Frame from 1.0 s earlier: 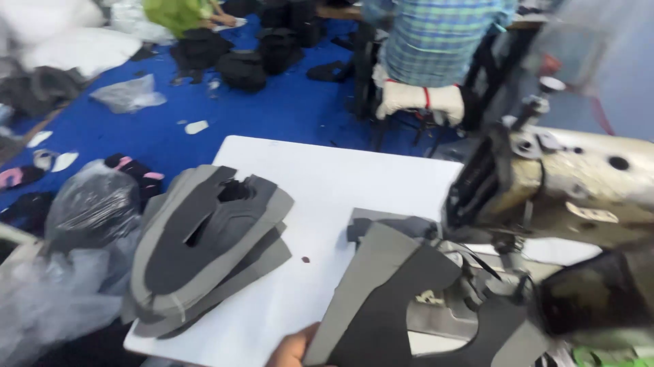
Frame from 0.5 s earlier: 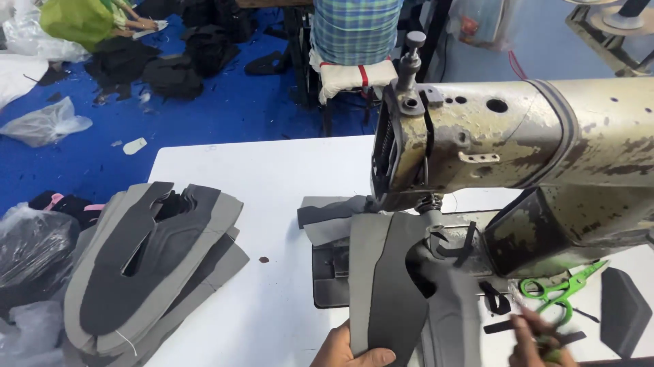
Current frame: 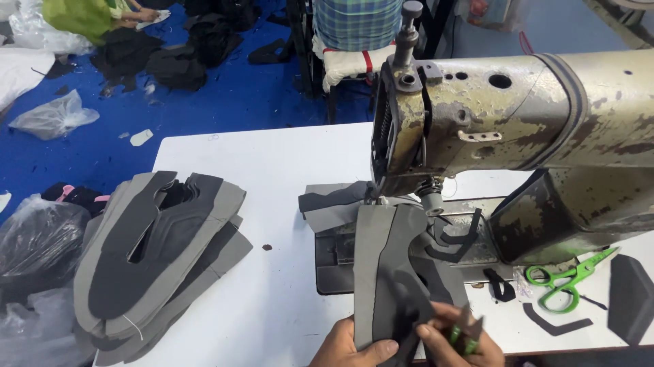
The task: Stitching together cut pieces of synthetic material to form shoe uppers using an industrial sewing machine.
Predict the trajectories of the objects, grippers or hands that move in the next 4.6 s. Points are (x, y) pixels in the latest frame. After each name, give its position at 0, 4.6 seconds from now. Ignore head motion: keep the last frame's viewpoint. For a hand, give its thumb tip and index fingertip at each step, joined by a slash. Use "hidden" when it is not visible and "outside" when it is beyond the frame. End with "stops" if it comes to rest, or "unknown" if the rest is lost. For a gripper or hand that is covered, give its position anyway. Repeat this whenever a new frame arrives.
left hand: (391, 343)/(396, 320) (387, 330)/(372, 294)
right hand: (427, 333)/(435, 310) (416, 317)/(419, 300)

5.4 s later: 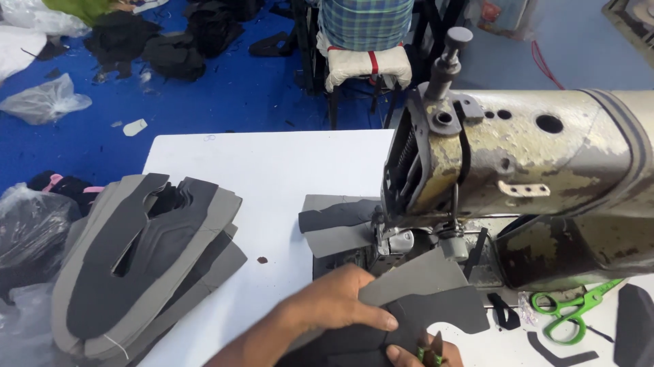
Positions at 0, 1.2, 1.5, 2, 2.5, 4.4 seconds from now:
grey and black shoe upper: (393, 321) (334, 261) (344, 273) (347, 276) (351, 262) (382, 266)
green-handled thread snips: (432, 352) (394, 287) (414, 279) (427, 284) (427, 263) (498, 325)
left hand: (388, 323)/(387, 311) (364, 253)/(371, 245) (370, 252)/(376, 243) (370, 263)/(373, 227) (371, 247)/(379, 218) (374, 271)/(349, 231)
right hand: (396, 347)/(408, 329) (363, 279)/(363, 286) (378, 275)/(378, 281) (389, 279)/(405, 262) (393, 252)/(405, 242) (450, 331)/(476, 289)

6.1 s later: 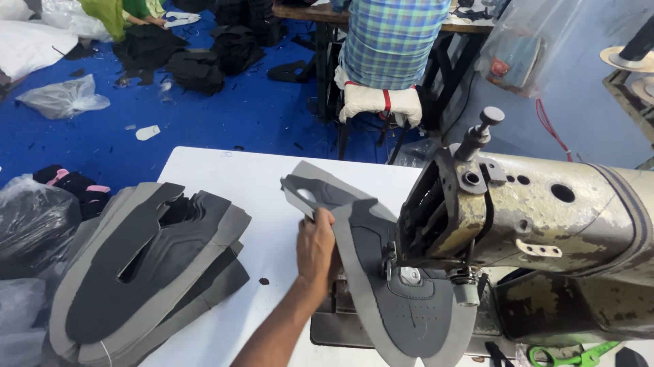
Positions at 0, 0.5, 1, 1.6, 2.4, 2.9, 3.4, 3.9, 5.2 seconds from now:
grey and black shoe upper: (393, 285) (393, 285) (367, 261) (371, 265) (373, 258) (385, 280) (366, 288) (365, 281) (390, 277)
grey and black shoe upper: (319, 196) (267, 225) (262, 223) (262, 224) (257, 199) (276, 207) stops
green-handled thread snips: hidden hidden (306, 279) (308, 284) (317, 322) (401, 345) (440, 301) (437, 299) (458, 347)
left hand: (324, 227)/(326, 218) (300, 270)/(287, 237) (301, 276)/(285, 242) (298, 271)/(282, 240) (271, 237)/(262, 198) (374, 238)/(361, 216) (364, 262)/(349, 251) (363, 255)/(350, 247) (375, 333)/(370, 296)

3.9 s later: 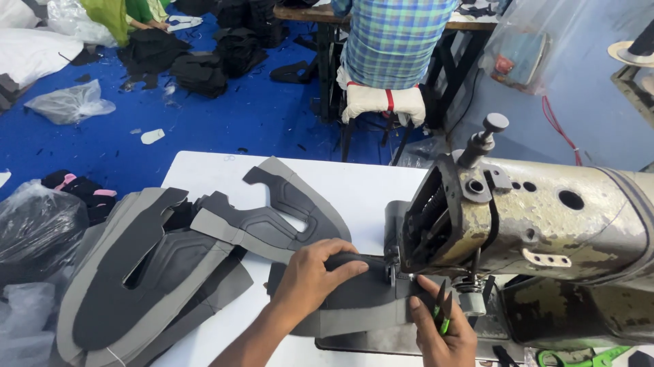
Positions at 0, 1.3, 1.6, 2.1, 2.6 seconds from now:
grey and black shoe upper: (368, 291) (394, 285) (394, 280) (400, 273) (393, 290)
green-handled thread snips: (442, 309) (465, 357) (474, 347) (475, 324) (436, 344)
left hand: (365, 265)/(352, 256) (379, 344)/(374, 305) (379, 329)/(376, 294) (386, 292)/(384, 251) (383, 292)/(376, 261)
right hand: (413, 303)/(420, 281) (436, 352)/(449, 312) (441, 339)/(448, 308) (446, 314)/(451, 288) (413, 335)/(419, 305)

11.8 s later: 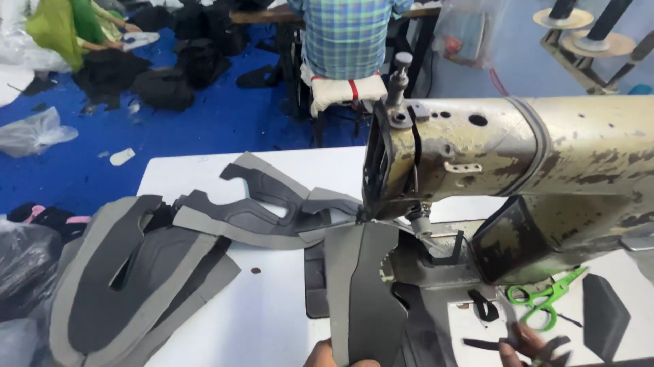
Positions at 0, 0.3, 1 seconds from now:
green-handled thread snips: hidden (501, 352) (433, 338)
angled black trim strip: hidden (445, 345) (381, 308)

